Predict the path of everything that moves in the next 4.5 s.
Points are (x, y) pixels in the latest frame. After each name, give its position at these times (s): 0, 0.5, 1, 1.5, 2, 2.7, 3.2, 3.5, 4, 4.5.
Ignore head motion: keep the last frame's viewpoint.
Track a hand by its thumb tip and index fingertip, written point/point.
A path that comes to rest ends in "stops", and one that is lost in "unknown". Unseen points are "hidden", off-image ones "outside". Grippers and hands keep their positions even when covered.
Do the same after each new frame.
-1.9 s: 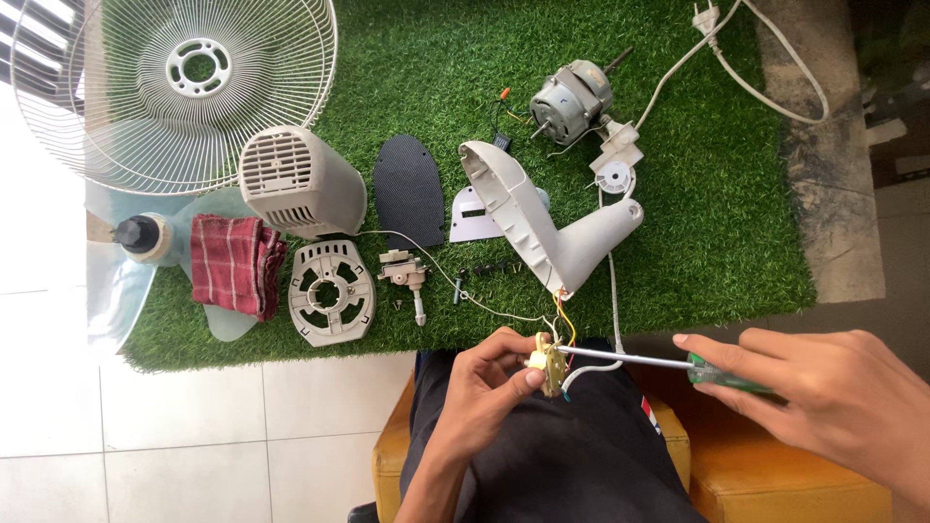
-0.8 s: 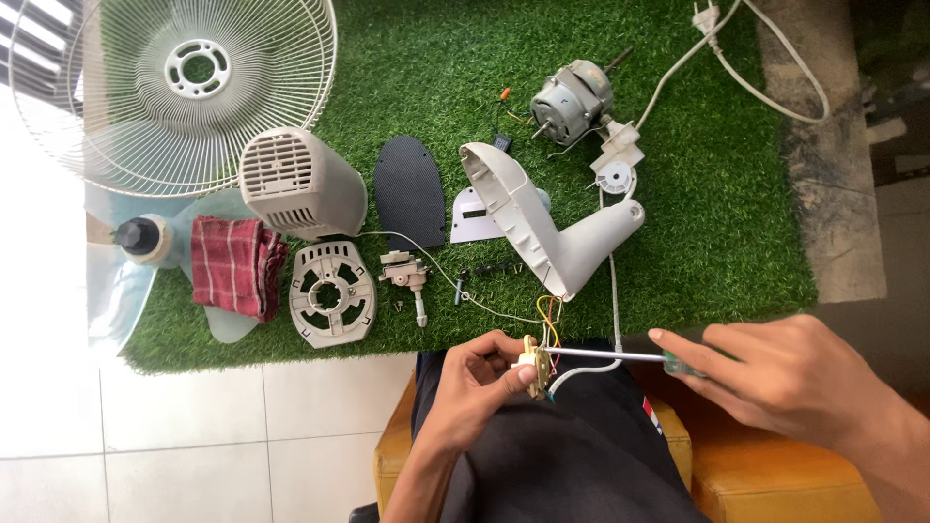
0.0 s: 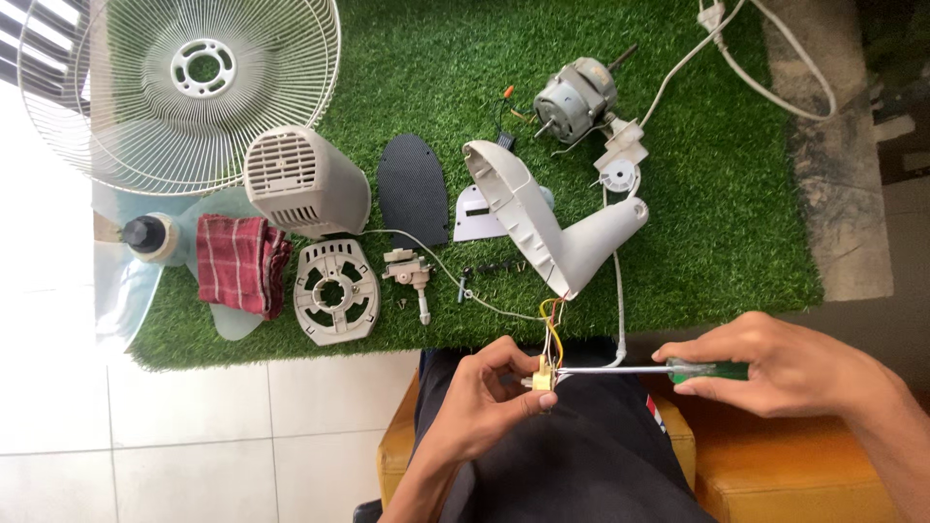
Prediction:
green-handled screwdriver: (663, 369) (652, 386) (685, 370) (685, 377) (687, 374) (706, 355) (701, 356) (696, 358) (691, 358) (686, 358)
cream rotary fan switch with wires: (543, 379) (547, 391) (556, 364) (552, 360) (551, 361) (558, 353) stops
left hand: (553, 397)/(535, 380) (557, 411)/(550, 387) (545, 368)/(556, 341) (543, 364)/(554, 339) (544, 367)/(552, 337) (575, 379)/(551, 321) (575, 379)/(555, 329) (572, 372)/(554, 332) (567, 372)/(549, 329) (570, 375)/(556, 324)
right hand: (686, 395)/(659, 360) (682, 399)/(656, 389) (714, 408)/(685, 373) (719, 409)/(679, 354) (724, 408)/(676, 348) (743, 393)/(707, 327) (731, 395)/(693, 330) (725, 397)/(691, 334) (717, 395)/(684, 332) (714, 396)/(683, 334)

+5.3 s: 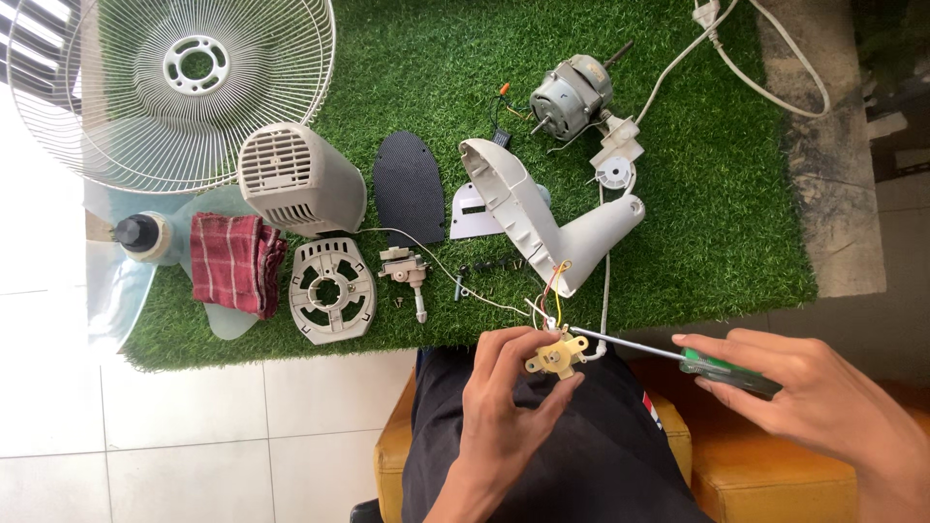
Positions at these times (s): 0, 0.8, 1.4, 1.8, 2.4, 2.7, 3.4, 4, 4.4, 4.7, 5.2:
cream rotary fan switch with wires: (557, 356) (550, 351) (553, 350) (551, 350) (545, 352) (547, 350) (545, 347) (548, 348) (552, 342) (555, 349) (545, 340)
left hand: (575, 378)/(552, 334) (567, 370)/(549, 332) (567, 374)/(554, 332) (564, 374)/(551, 326) (568, 373)/(544, 332) (569, 371)/(545, 330) (532, 345)/(544, 326) (536, 345)/(548, 327) (551, 365)/(546, 324) (559, 371)/(553, 332) (548, 353)/(545, 320)

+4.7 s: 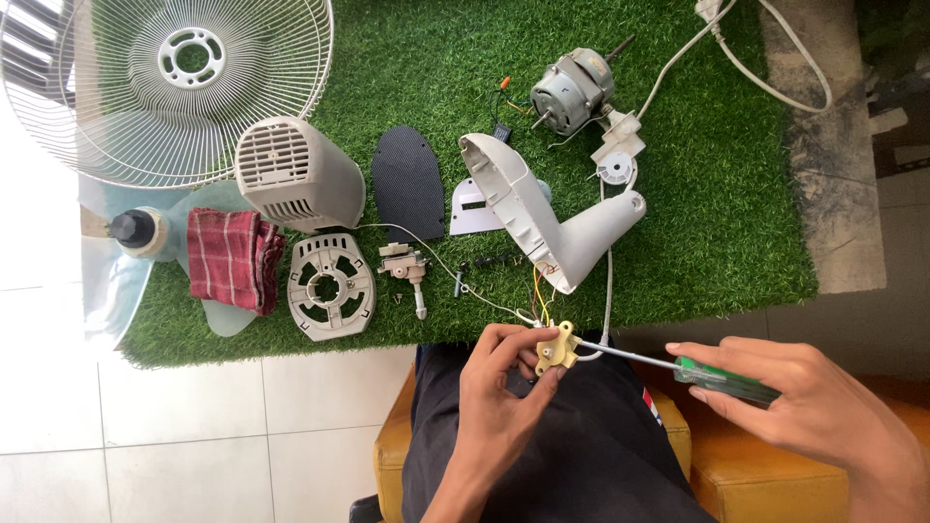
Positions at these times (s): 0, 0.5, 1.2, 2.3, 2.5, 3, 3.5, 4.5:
green-handled screwdriver: (674, 366) (676, 370) (674, 367) (655, 373) (651, 373) (647, 370) (644, 373) (670, 243)
cream rotary fan switch with wires: (557, 349) (546, 340) (549, 344) (534, 342) (534, 345) (531, 345) (540, 347) (538, 338)
left hand: (560, 371)/(554, 332) (549, 352)/(546, 319) (548, 352)/(547, 321) (546, 347)/(534, 322) (545, 350)/(533, 325) (542, 349)/(533, 323) (544, 363)/(540, 331) (550, 351)/(535, 322)
right hand: (706, 400)/(673, 347) (710, 405)/(674, 348) (708, 404)/(676, 345) (676, 404)/(656, 353) (665, 394)/(646, 359) (661, 378)/(643, 375) (664, 382)/(639, 377) (633, 285)/(636, 254)

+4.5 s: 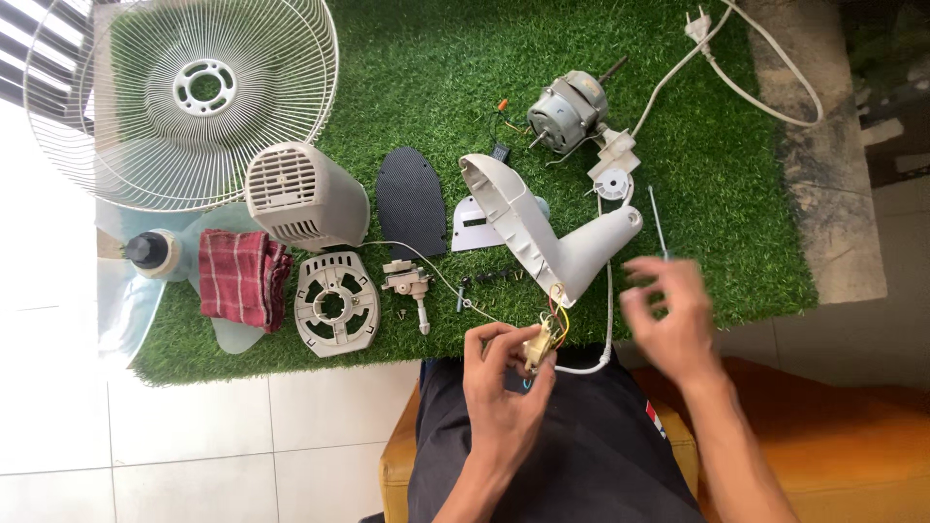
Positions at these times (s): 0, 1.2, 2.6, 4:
green-handled screwdriver: (664, 250) (664, 250) (664, 250) (604, 398)
cream rotary fan switch with wires: (538, 346) (563, 355) (551, 332) (524, 318)
white plastic fan neck housing: (548, 238) (559, 249) (558, 260) (559, 259)
left hand: (550, 358)/(534, 330) (551, 364)/(556, 344) (539, 341)/(544, 325) (530, 323)/(521, 304)
right hand: (630, 293)/(632, 263) (563, 372)/(565, 336) (557, 351)/(552, 321) (617, 437)/(603, 386)

